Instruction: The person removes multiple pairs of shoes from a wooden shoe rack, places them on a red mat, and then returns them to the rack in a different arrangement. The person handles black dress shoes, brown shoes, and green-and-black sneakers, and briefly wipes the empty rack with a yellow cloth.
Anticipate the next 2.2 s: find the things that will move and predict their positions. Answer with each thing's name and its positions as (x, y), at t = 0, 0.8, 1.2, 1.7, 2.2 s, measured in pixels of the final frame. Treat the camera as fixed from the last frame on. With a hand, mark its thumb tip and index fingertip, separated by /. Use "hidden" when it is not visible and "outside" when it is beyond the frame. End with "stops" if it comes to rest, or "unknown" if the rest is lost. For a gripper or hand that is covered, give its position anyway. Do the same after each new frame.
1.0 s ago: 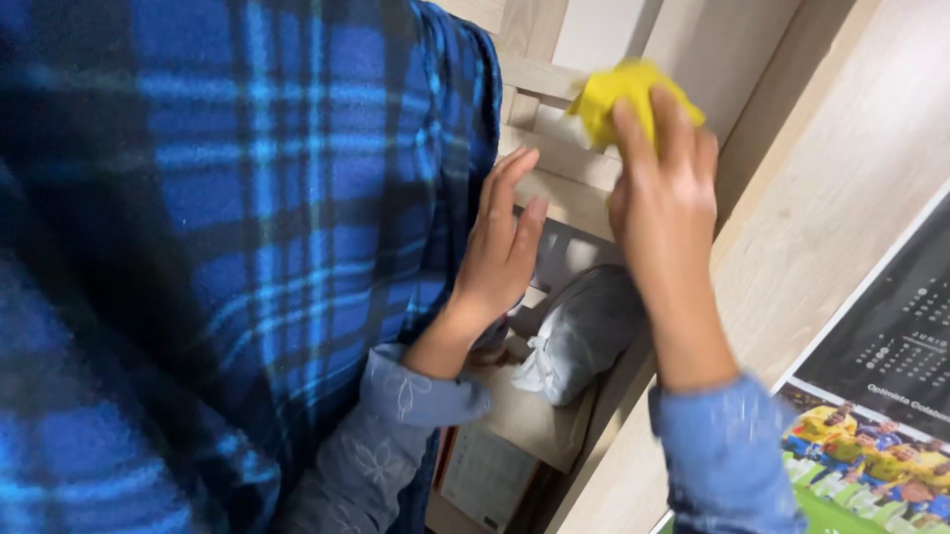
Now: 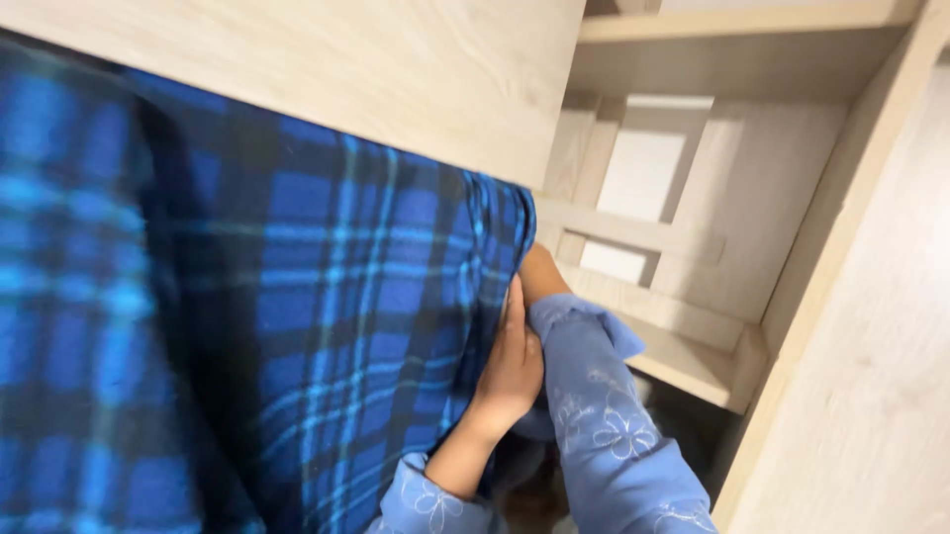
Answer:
yellow cloth: hidden (531, 259) (744, 321) (584, 276) (587, 182)
left hand: (528, 333)/(512, 274) (535, 308)/(512, 252) (545, 296)/(522, 246) (550, 287)/(534, 239) (561, 286)/(536, 238)
right hand: (564, 287)/(567, 277) (651, 350)/(652, 339) (609, 280)/(612, 272) (577, 285)/(582, 279) (554, 185)/(557, 183)

